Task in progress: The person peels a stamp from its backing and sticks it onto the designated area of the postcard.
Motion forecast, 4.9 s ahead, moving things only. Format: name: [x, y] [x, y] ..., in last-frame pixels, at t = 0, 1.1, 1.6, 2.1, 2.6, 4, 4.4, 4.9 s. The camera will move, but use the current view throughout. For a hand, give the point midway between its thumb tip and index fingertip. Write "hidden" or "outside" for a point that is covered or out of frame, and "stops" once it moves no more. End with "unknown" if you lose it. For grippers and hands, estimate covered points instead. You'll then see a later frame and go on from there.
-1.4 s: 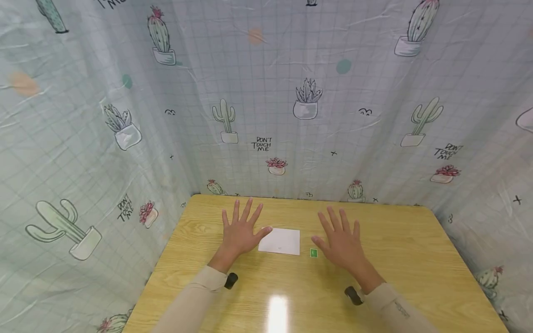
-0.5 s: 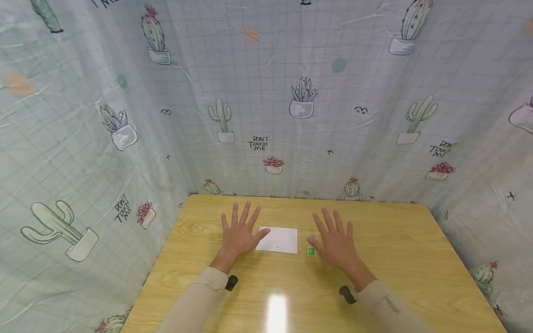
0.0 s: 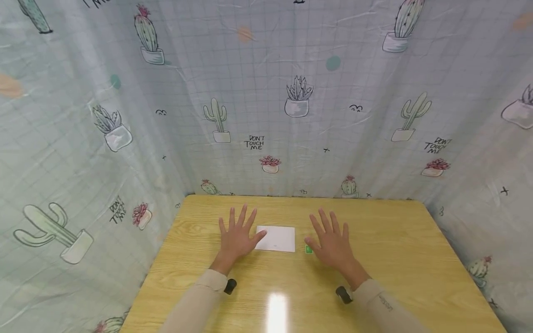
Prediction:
left hand: [258, 221] [257, 228] [258, 233] stops
right hand: [307, 227] [306, 230] [305, 233] [306, 237] [305, 244] [307, 248] stops

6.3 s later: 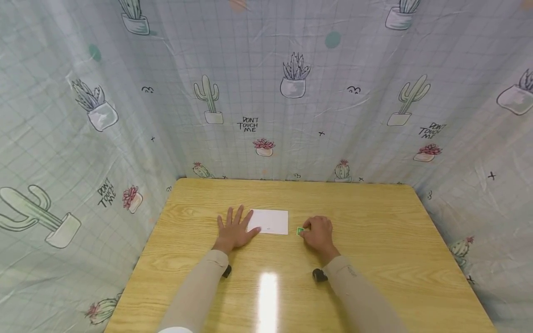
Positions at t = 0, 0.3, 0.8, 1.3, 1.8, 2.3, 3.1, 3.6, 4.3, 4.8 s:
green postage stamp: [300, 230] [300, 231] [300, 230] [300, 230] [300, 230] [299, 228] [300, 224] [300, 221] [302, 216] [302, 209]
right hand: [301, 231] [302, 231] [301, 232] [301, 231] [301, 232] [301, 229] [301, 225] [301, 223] [301, 216] [303, 209]

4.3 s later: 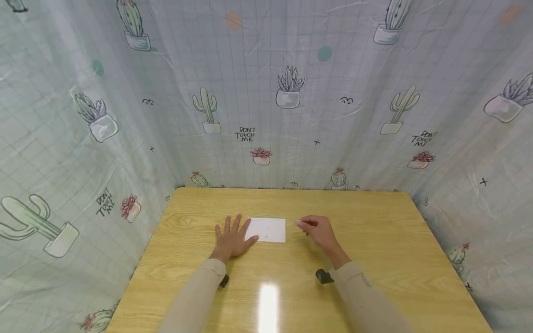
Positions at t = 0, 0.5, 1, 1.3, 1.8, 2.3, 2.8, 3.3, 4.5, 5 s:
green postage stamp: [298, 223] [298, 216] [297, 207] [298, 204] [298, 203] [297, 208] [295, 210] [295, 212] stops
right hand: [297, 223] [299, 215] [299, 207] [299, 204] [300, 203] [298, 208] [295, 211] [295, 213] [292, 216] [290, 220]

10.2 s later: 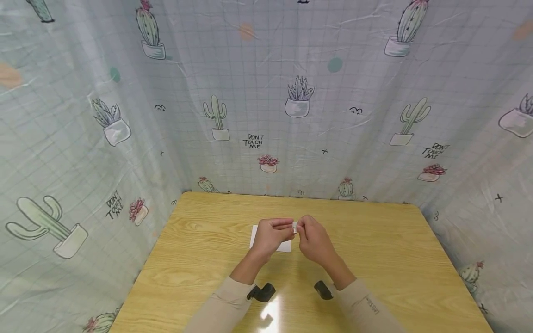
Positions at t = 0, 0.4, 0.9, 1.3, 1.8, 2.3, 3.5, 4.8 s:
small white stamp backing paper: hidden hidden [296, 226] [296, 226] [298, 228] [300, 226] [316, 221] [300, 253]
right hand: [297, 229] [298, 229] [297, 228] [298, 228] [301, 227] [303, 224] [316, 222] [298, 229]

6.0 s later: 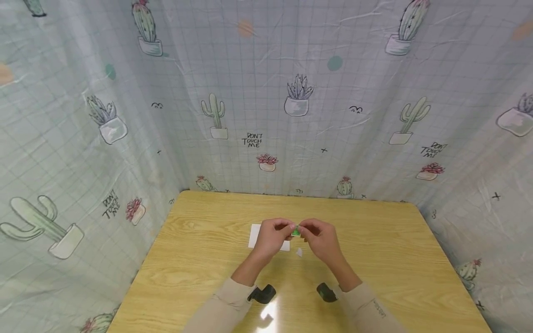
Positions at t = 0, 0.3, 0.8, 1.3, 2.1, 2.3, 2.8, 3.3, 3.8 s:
green postage stamp: [296, 231] [296, 231] [301, 232] [306, 234] [306, 237] stops
left hand: [295, 227] [294, 226] [286, 225] [271, 227] [255, 231] stops
right hand: [296, 229] [296, 230] [303, 231] [307, 233] [309, 237] [309, 237] [308, 238] stops

